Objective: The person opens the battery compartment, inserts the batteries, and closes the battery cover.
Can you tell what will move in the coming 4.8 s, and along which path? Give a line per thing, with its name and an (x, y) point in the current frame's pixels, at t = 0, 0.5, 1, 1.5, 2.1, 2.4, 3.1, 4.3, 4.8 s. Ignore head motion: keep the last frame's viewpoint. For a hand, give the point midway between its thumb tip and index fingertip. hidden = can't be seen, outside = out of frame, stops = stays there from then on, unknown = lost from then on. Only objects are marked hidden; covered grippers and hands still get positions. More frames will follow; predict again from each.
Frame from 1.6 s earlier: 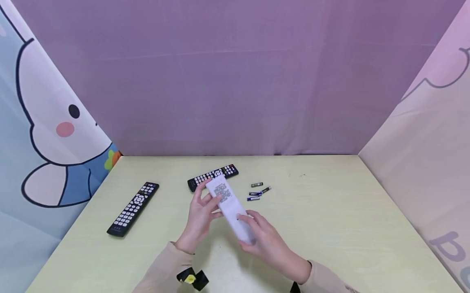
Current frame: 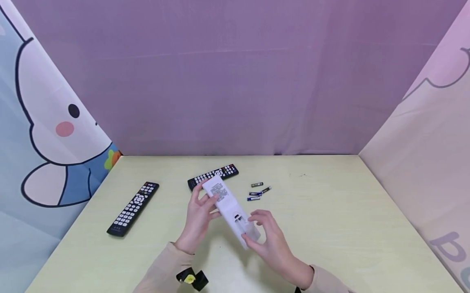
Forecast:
white remote control: (229, 210) (228, 211) (227, 211) (224, 213) (219, 214) stops
white battery cover: (251, 230) (251, 229) (252, 221) (269, 211) (285, 211) (288, 212) (290, 217) hidden hidden
left hand: (210, 188) (207, 189) (207, 189) (201, 190) (197, 191) stops
right hand: (244, 229) (247, 228) (250, 222) (266, 211) (282, 211) (284, 212) (286, 218) (282, 213) (269, 208)

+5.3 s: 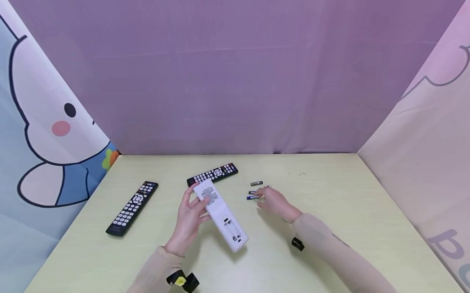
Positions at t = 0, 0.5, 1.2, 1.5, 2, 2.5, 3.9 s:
blue and black battery: (253, 198) (253, 197) (252, 200) (251, 197) (249, 196) (248, 199) (238, 222)
right hand: (255, 200) (251, 198) (253, 201) (250, 200) (249, 200) (246, 200) (236, 217)

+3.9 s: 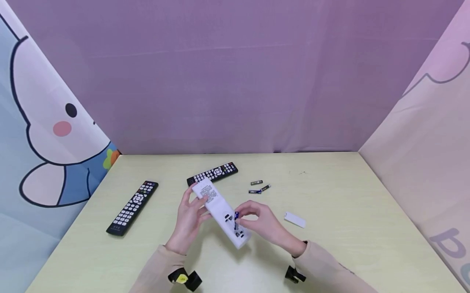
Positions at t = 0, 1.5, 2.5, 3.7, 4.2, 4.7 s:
blue and black battery: (236, 221) (233, 225) (233, 227) (231, 227) stops
right hand: (235, 217) (229, 232) (231, 234) (229, 235) (231, 229) (240, 204)

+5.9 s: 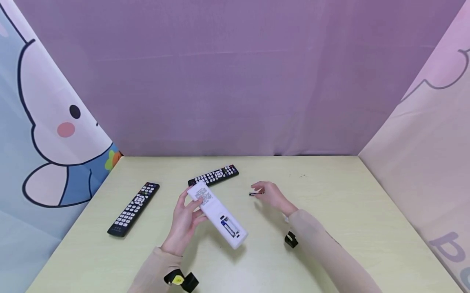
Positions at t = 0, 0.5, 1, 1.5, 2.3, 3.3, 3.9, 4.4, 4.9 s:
blue and black battery: (255, 194) (255, 194) (254, 198) (254, 200) (250, 200) (246, 210) (242, 219) (241, 222) (239, 224)
right hand: (252, 192) (253, 193) (253, 200) (253, 202) (248, 203) (243, 212) (237, 221) (235, 225) (235, 228)

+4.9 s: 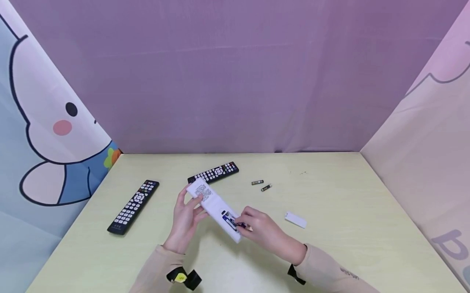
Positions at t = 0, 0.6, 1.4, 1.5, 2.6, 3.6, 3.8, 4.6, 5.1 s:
right hand: (235, 226) (237, 229) (236, 226) (235, 228) (236, 227) (265, 214) (272, 214) (285, 216) (286, 217)

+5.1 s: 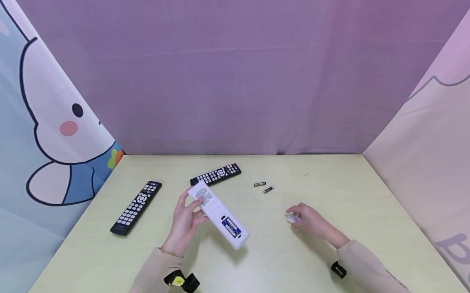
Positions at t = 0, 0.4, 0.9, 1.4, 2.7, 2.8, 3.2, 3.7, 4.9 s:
white battery cover: (293, 218) (293, 218) (289, 217) (284, 217) (255, 218) (252, 219) (247, 223) (245, 223) (242, 226)
right hand: (289, 219) (289, 220) (287, 217) (277, 212) (250, 214) (248, 215) (243, 217) (241, 218) (236, 224)

